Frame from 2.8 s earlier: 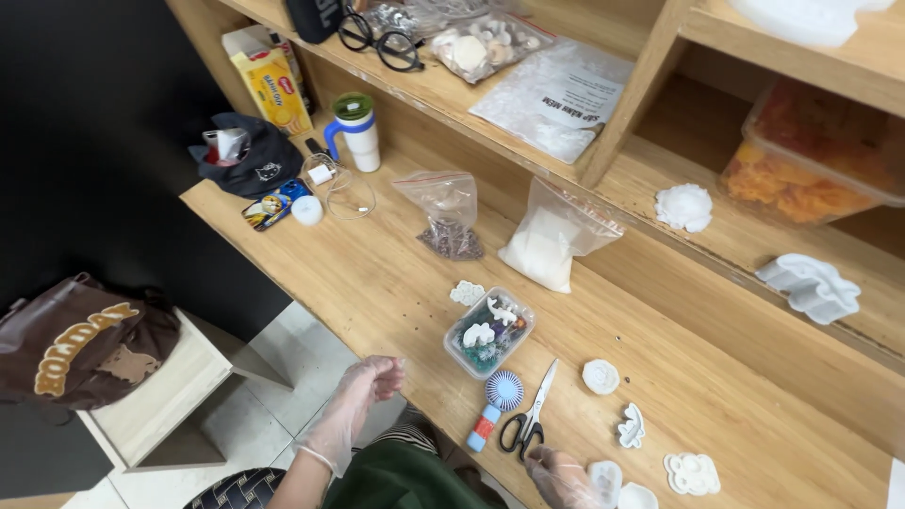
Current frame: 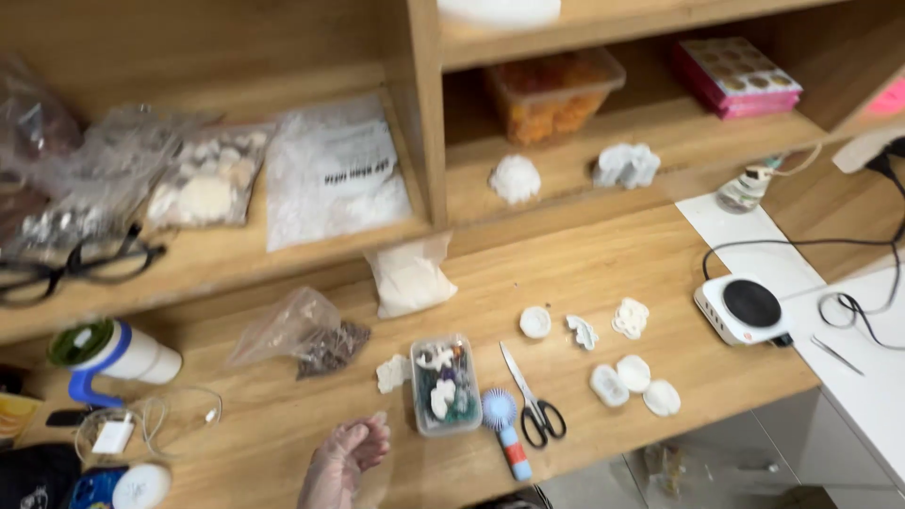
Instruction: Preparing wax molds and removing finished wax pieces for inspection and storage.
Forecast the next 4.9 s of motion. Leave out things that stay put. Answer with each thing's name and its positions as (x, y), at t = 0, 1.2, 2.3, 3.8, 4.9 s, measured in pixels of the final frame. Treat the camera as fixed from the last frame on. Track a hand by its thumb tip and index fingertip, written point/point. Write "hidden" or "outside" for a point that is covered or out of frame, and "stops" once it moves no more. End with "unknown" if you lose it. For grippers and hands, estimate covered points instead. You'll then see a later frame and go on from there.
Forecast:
white silicone animal mold: (443, 397) (445, 399) outside outside outside
left hand: (358, 429)/(371, 424) outside (387, 482)/(405, 465) outside/(431, 490) outside/(410, 484)
right hand: (603, 491)/(603, 491) (432, 418)/(453, 361) (417, 504)/(407, 472) outside/(433, 500) outside/(424, 483)

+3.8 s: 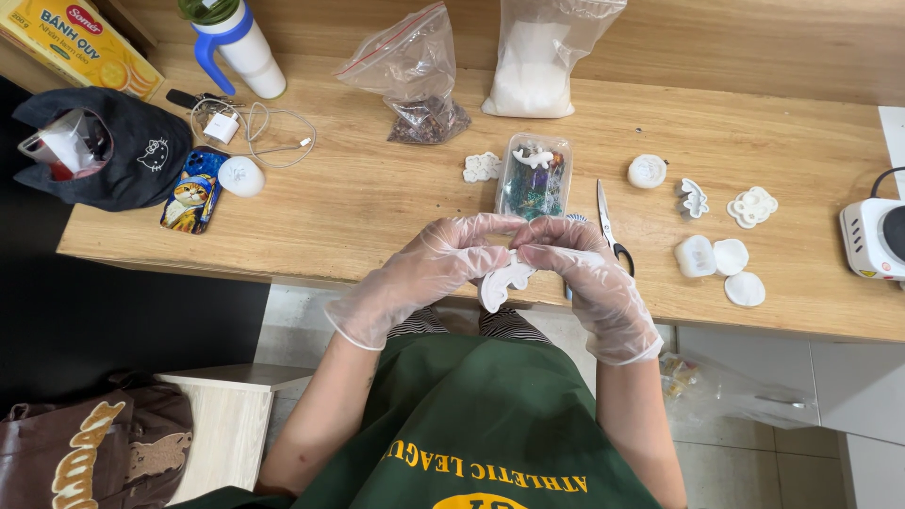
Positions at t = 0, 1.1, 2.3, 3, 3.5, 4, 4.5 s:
white silicone animal mold: (502, 281) (500, 258) (504, 252) (507, 253) (508, 255) (505, 254) (498, 260)
left hand: (507, 257)/(525, 230) (493, 232)/(504, 221) (490, 231)/(505, 212) (490, 231)/(505, 211) (490, 230)/(506, 218) (489, 228)/(501, 216) (484, 236)/(492, 213)
right hand: (527, 253)/(520, 245) (527, 248)/(518, 226) (530, 255)/(517, 217) (524, 261)/(524, 212) (527, 268)/(523, 211) (525, 263)/(522, 200) (515, 262)/(516, 223)

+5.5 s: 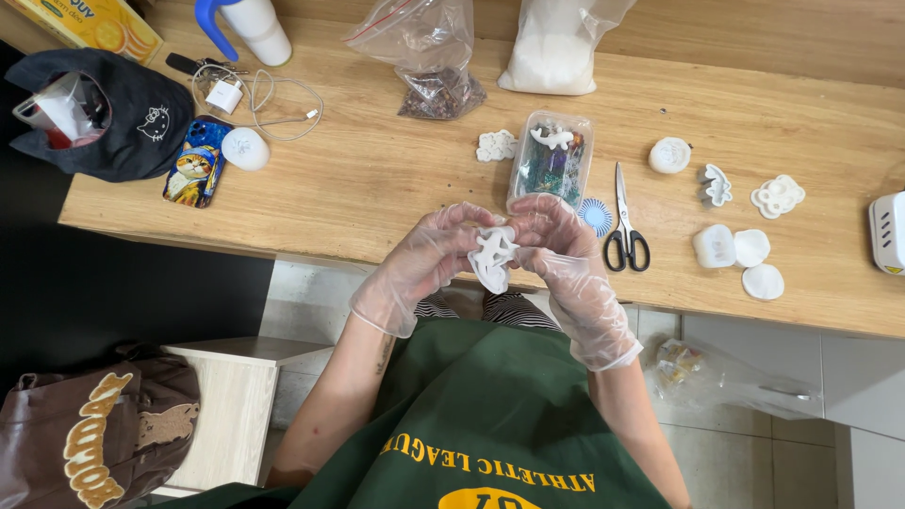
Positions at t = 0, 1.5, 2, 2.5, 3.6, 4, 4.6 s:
white silicone animal mold: (492, 260) (495, 262) (494, 264) (495, 259) (506, 239) (507, 226) (505, 239)
white wax animal figure: (492, 253) (495, 257) (494, 259) (496, 255) (499, 234) stops
left hand: (477, 237)/(489, 221) (488, 230)/(484, 231) (486, 237)/(495, 232) (485, 229)/(490, 230) (485, 220)/(494, 211) (479, 213)/(492, 191) (483, 218)/(496, 207)
right hand: (515, 255)/(513, 209) (521, 256)/(507, 222) (515, 259)/(526, 246) (518, 255)/(527, 248) (523, 254)/(528, 224) (523, 253)/(531, 215) (528, 258)/(531, 232)

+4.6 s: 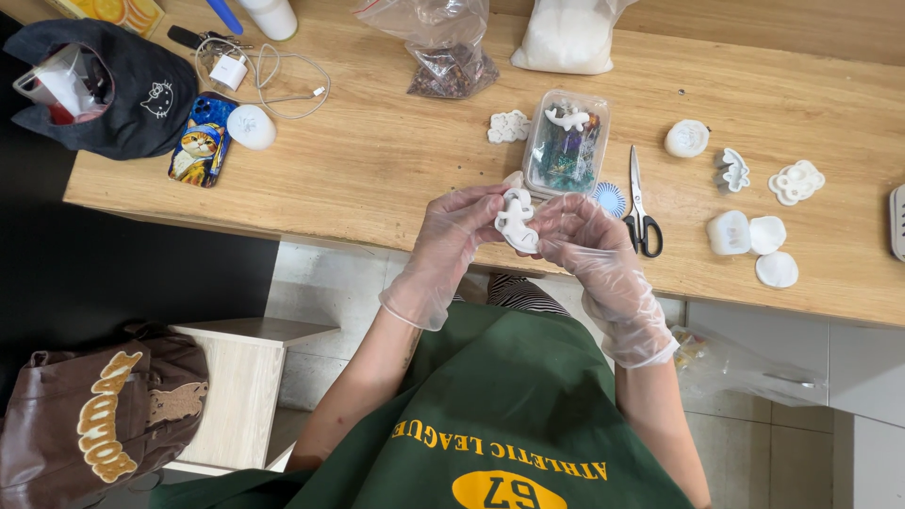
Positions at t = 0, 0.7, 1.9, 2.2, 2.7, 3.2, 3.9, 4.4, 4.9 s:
white silicone animal mold: (518, 223) (514, 177) (460, 177) (434, 195) (466, 191) (467, 207) (486, 196) hidden hidden
white wax animal figure: (513, 219) (529, 195) (540, 202) (547, 198) (580, 182) (623, 197) (657, 196) (670, 190) (665, 182)
white wax animal figure: (567, 119) (567, 119) (567, 119) (567, 119) (567, 119) (567, 119) (567, 119) (584, 128) (586, 125)
left hand: (495, 201)/(509, 190) (513, 197)/(504, 160) (446, 170)/(446, 147) (407, 189)/(431, 179) (456, 189)/(467, 177) (467, 202)/(467, 195) (503, 164)/(497, 143) (575, 135)/(575, 128) (583, 141)/(590, 112)
right hand: (541, 244)/(544, 216) (512, 222)/(527, 200) (584, 199)/(543, 181) (598, 201)/(555, 182) (644, 193)/(583, 167) (684, 207)/(629, 182) (711, 208)/(661, 182) (725, 201)/(678, 176) (717, 194)/(672, 170)

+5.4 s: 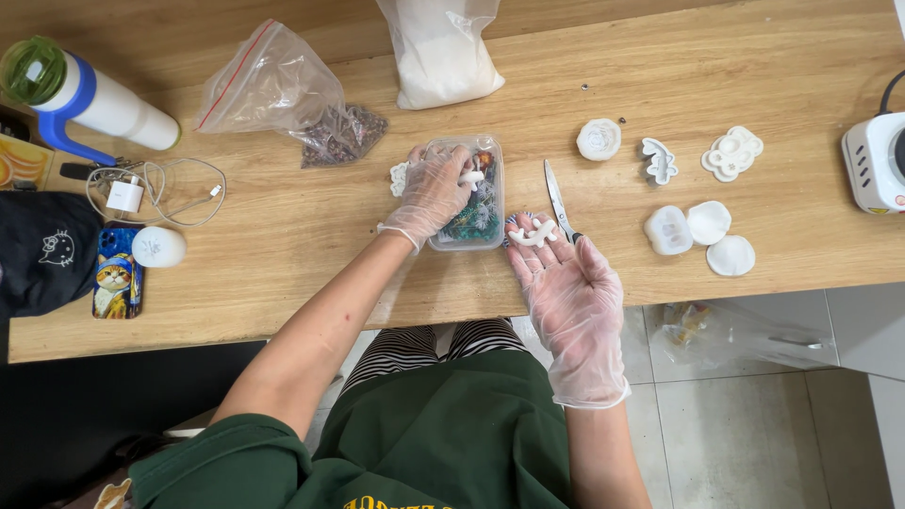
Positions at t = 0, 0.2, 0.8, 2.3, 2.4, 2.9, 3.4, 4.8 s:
white wax animal figure: (534, 235) (535, 234) (534, 229) (503, 261) (501, 258) (516, 253) (472, 219) (479, 268)
white wax animal figure: (471, 177) (474, 179) (447, 216) (468, 191) (466, 190) (458, 201) (366, 275) hidden
left hand: (470, 185)/(467, 169) (474, 184)/(469, 168) (436, 228)/(432, 193) (465, 192)/(462, 183) (462, 192)/(460, 183) (462, 199)/(456, 183) (396, 337)/(374, 290) (274, 405)/(347, 395)
right hand: (585, 237)/(539, 218) (587, 238)/(540, 219) (577, 251)/(511, 220) (619, 335)/(539, 277) (617, 333)/(538, 275) (605, 324)/(521, 272) (531, 334)/(432, 277) (385, 426)/(387, 372)

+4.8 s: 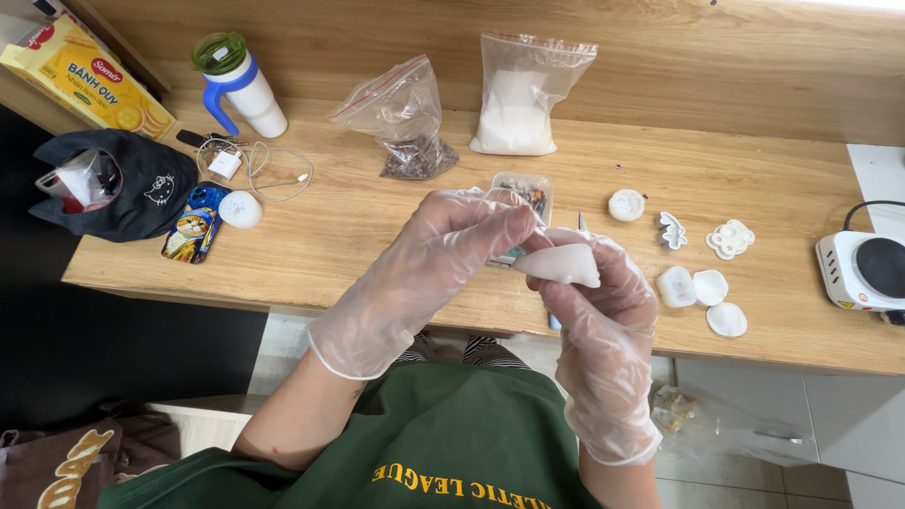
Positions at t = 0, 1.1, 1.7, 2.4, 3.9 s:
white wax animal figure: (560, 264) (519, 238) (519, 238) (519, 238) hidden
white wax animal figure: hidden (526, 243) (534, 206) stops
curved grey-white silicone mold: (672, 230) (672, 230) (672, 230) (694, 251) (495, 263)
left hand: (526, 224)/(542, 251) (511, 239)/(515, 237) (522, 225)/(525, 212) (463, 310)/(463, 301) (458, 252)/(488, 225)
right hand: (552, 287)/(568, 243) (543, 294)/(556, 261) (597, 308)/(614, 287) (699, 258)/(708, 248) (527, 247)/(521, 236)

